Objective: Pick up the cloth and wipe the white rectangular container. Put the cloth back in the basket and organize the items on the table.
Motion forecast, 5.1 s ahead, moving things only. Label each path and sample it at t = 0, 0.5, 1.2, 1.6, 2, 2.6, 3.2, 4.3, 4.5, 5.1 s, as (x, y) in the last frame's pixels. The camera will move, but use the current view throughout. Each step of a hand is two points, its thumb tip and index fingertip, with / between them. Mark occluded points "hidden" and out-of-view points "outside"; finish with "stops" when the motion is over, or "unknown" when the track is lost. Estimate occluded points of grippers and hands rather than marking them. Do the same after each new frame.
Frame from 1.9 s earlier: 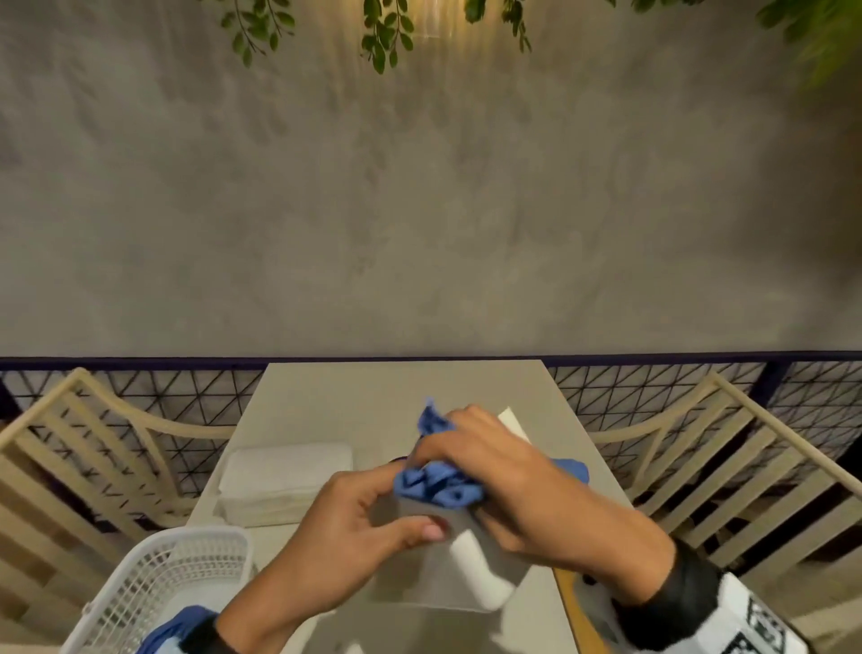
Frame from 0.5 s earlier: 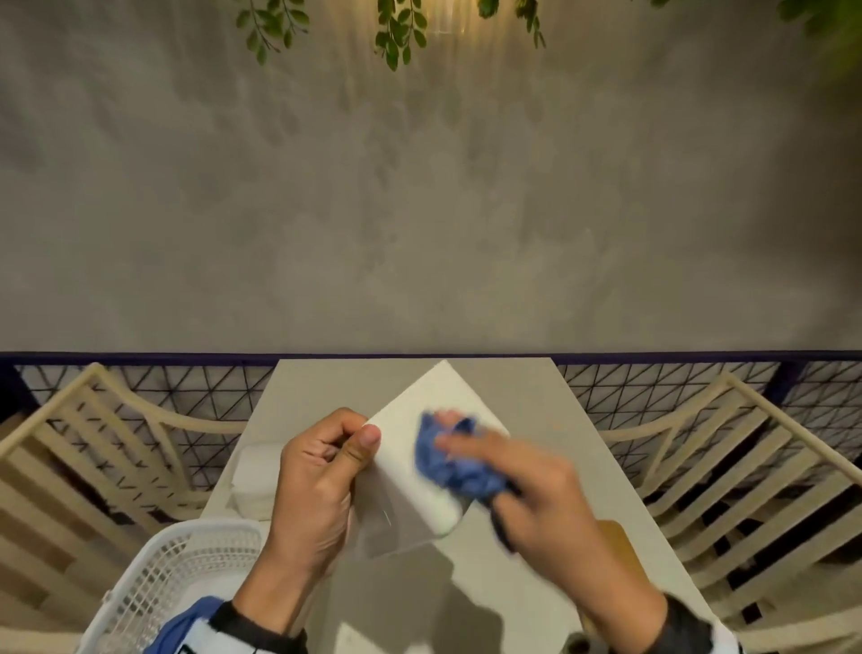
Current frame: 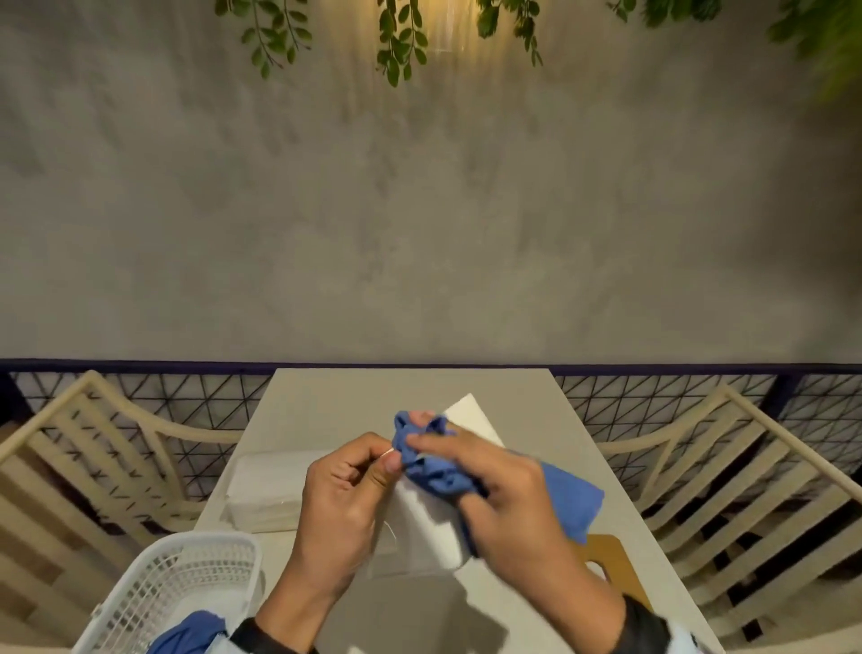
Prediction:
blue cloth: (444, 469) (455, 430) (470, 439) (474, 435) (482, 453) (430, 510) (533, 450) (533, 531) (529, 528) (484, 538)
white rectangular container: (428, 506) (418, 520) (414, 500) (416, 511) (405, 511) (477, 466) (440, 529) (444, 533) (440, 527) (442, 500)
left hand: (415, 460)/(417, 471) (408, 463)/(409, 483) (374, 451)/(376, 475) (369, 471)/(356, 492) (383, 504)/(367, 499) (401, 546)/(404, 505) (398, 537)/(367, 530) (382, 539)/(385, 536) (387, 530)/(387, 526) (483, 545)/(471, 521)
right hand: (456, 468)/(415, 421) (456, 458)/(419, 427) (482, 470)/(440, 428) (460, 431)/(444, 405) (466, 419)/(451, 421) (451, 513)/(402, 460) (544, 460)/(522, 423) (512, 503)/(522, 491) (508, 496)/(519, 482) (487, 495)/(488, 486)

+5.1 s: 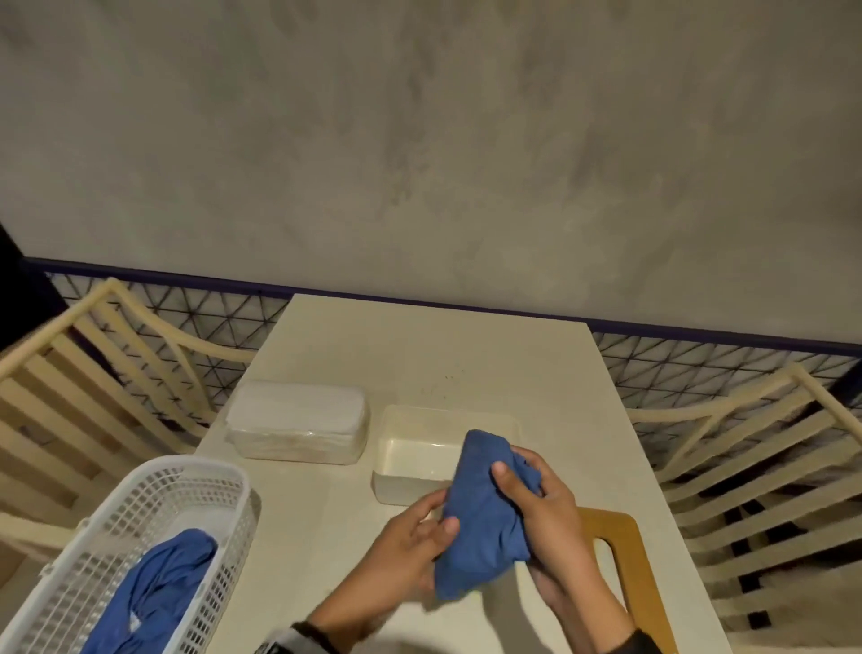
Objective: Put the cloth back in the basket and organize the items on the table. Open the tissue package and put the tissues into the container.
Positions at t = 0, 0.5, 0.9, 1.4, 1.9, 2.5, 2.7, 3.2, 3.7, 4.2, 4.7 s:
blue cloth: (481, 515) (144, 533) (154, 591) stops
clear plastic tissue package: (298, 422) (298, 422) (298, 422) (293, 417) (286, 368) (434, 593) (432, 614) (438, 604) (439, 603) (433, 623) (434, 608)
left hand: (476, 532)/(469, 495) (102, 549)/(104, 518) (122, 509)/(120, 476) (261, 368)/(237, 392) (261, 335)/(228, 329) (367, 649)/(374, 553) outside/(378, 567) (366, 649)/(389, 551) outside/(389, 554) (384, 631)/(394, 552) (376, 497)/(370, 473)
right hand: (490, 472)/(493, 461) (176, 492)/(174, 492) (216, 448)/(215, 436) (326, 390)/(369, 377) (343, 342)/(371, 325) (506, 608)/(491, 564) (502, 631)/(489, 598) outside (448, 643)/(438, 647) (436, 576)/(426, 583) (511, 548)/(508, 534)

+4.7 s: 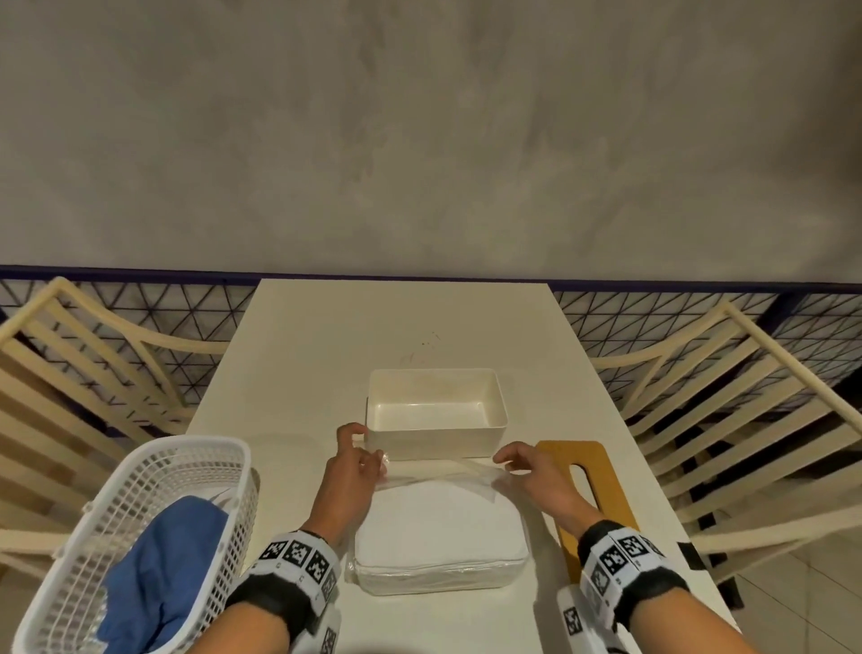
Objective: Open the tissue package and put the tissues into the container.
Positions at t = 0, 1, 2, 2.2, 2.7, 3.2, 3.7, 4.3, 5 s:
clear plastic tissue package: (439, 531) (440, 535) (425, 547) (424, 548) (425, 555) (431, 583) (434, 513) stops
stack of white tissues: (439, 526) (439, 526) (420, 531) (419, 532) (419, 532) (428, 539) (435, 526) (424, 516) (430, 425)
left hand: (374, 447)/(366, 426) (384, 462)/(371, 475) (376, 597)/(374, 484) (381, 598)/(379, 485) (379, 600)/(380, 486) (378, 612)/(382, 492) (402, 506)/(376, 440) (383, 484)/(355, 434) (384, 394)/(371, 406)
right hand: (499, 475)/(496, 464) (492, 462)/(495, 491) (434, 528)/(435, 495) (435, 524)/(441, 495) (436, 533)/(425, 485) (439, 536)/(424, 514) (438, 518)/(415, 491) (441, 525)/(411, 489) (492, 414)/(483, 418)

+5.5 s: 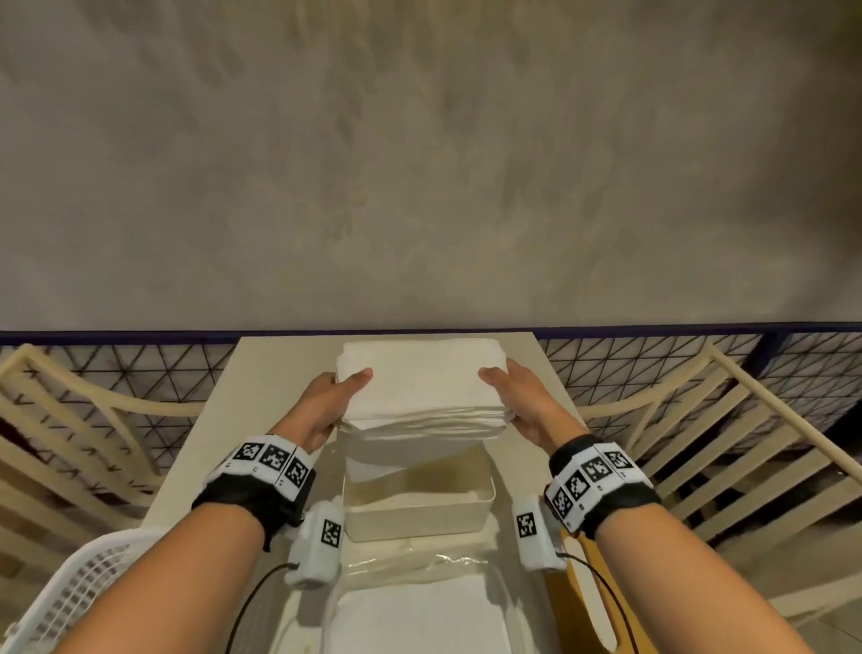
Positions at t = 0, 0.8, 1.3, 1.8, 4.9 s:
clear plastic tissue package: (420, 604) (420, 604) (420, 604) (420, 604) outside
stack of white tissues: (422, 387) (419, 456) (415, 471) (419, 477) (418, 478)
stack of white tissues: (418, 620) (418, 620) (418, 620) (418, 620) (415, 570)
left hand: (370, 368)/(361, 382) (374, 446)/(352, 449) (369, 453)/(362, 438) (379, 510)/(390, 471) (325, 594)/(324, 562)
right hand: (479, 372)/(479, 366) (468, 443)/(473, 430) (470, 454)/(475, 431) (459, 490)/(458, 468) (400, 564)/(381, 527)

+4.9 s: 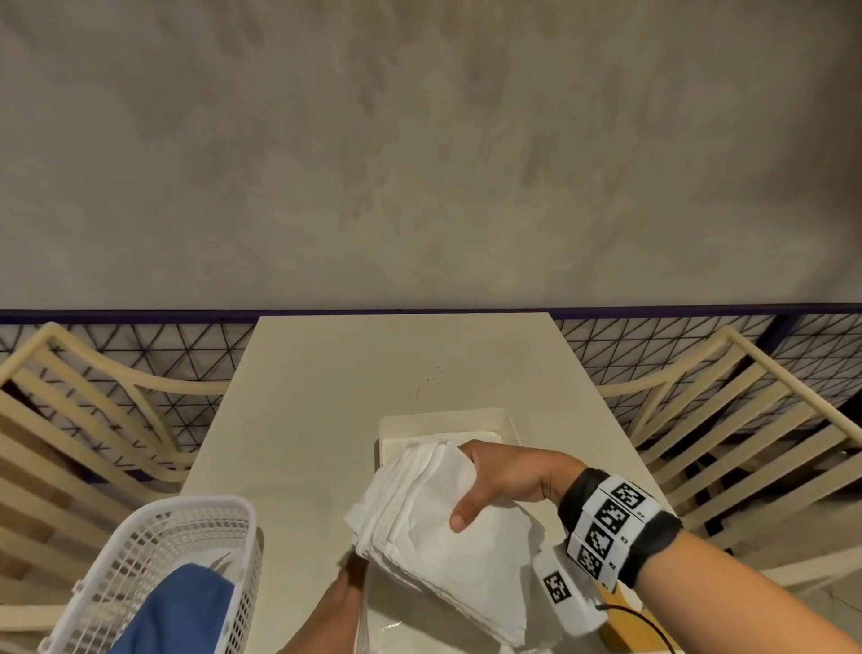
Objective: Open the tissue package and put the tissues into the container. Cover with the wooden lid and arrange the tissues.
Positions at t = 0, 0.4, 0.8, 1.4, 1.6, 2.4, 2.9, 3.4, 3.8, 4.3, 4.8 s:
clear plastic tissue package: (418, 623) (459, 526) stops
stack of white tissues: (447, 537) (450, 541) (465, 527) (457, 417) (456, 425) (459, 427) (457, 434) (462, 429) (464, 416) stops
slotted wooden lid: (622, 623) (622, 623) (622, 623) (622, 623) (622, 623) (622, 623) (622, 623) (622, 623) (618, 532) (630, 515) (548, 471)
left hand: (371, 555)/(365, 527) (429, 467)/(411, 456) (434, 473)/(414, 445) (402, 418)/(392, 418) (404, 430)/(393, 422) (402, 439)/(398, 404) (399, 475)/(411, 436) (397, 468)/(405, 437) (402, 487)/(411, 463) (535, 525)/(539, 487) (440, 453)/(449, 440)
right hand: (450, 525)/(426, 492) (440, 528)/(417, 493) (491, 544)/(450, 507) (495, 402)/(499, 394) (492, 422)/(492, 412) (510, 418)/(494, 395) (502, 467)/(496, 447) (506, 449)/(502, 449) (625, 522)/(627, 521) (631, 546)/(648, 531) (562, 488)/(571, 446)

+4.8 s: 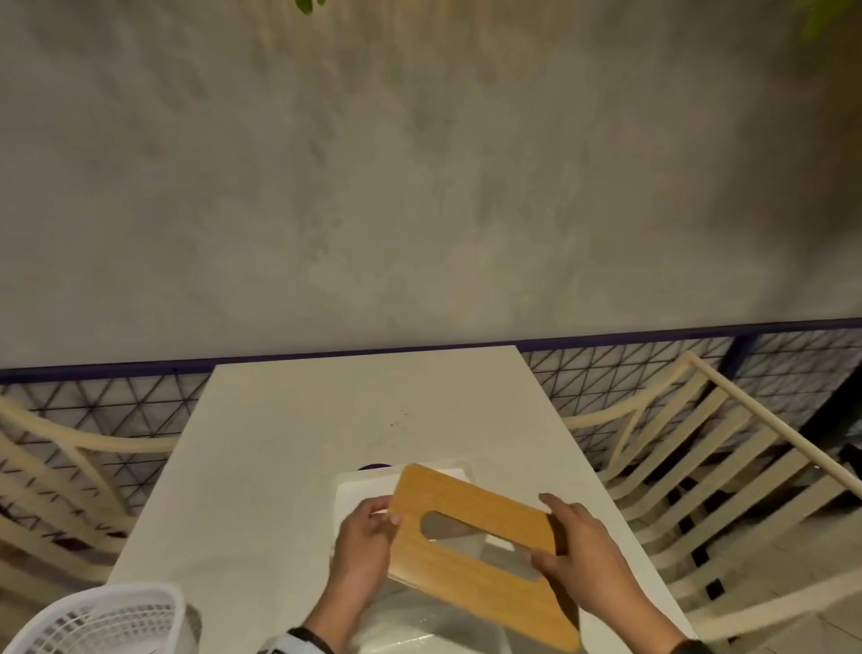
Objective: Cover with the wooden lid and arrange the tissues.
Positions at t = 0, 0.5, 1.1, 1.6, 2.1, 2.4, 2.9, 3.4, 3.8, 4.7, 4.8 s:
stack of white tissues: (370, 491) (370, 491) (370, 491) (370, 491) (370, 491) (370, 491) (370, 491) (370, 491) (370, 491) (383, 468) (387, 470)
slotted wooden lid: (482, 550) (404, 493) (409, 498) (408, 498) (409, 501) (405, 502) (402, 503) (405, 503) (404, 503) (414, 505) (414, 504)
left hand: (390, 517)/(398, 502) (328, 498)/(331, 488) (341, 517)/(354, 503) (361, 546)/(355, 474) (365, 546)/(353, 472) (390, 531)/(363, 465) (387, 535)/(362, 463) (386, 535)/(360, 464) (387, 535)/(361, 465) (398, 495)/(392, 484) (386, 484)/(389, 485)
right hand: (520, 549)/(530, 499) (473, 488)/(470, 478) (478, 484)/(479, 472) (467, 519)/(456, 463) (468, 519)/(454, 481) (419, 493)/(405, 494) (403, 502)/(403, 509) (411, 499)/(410, 506) (410, 501)/(411, 507) (412, 481)/(406, 478) (407, 481)/(406, 476)

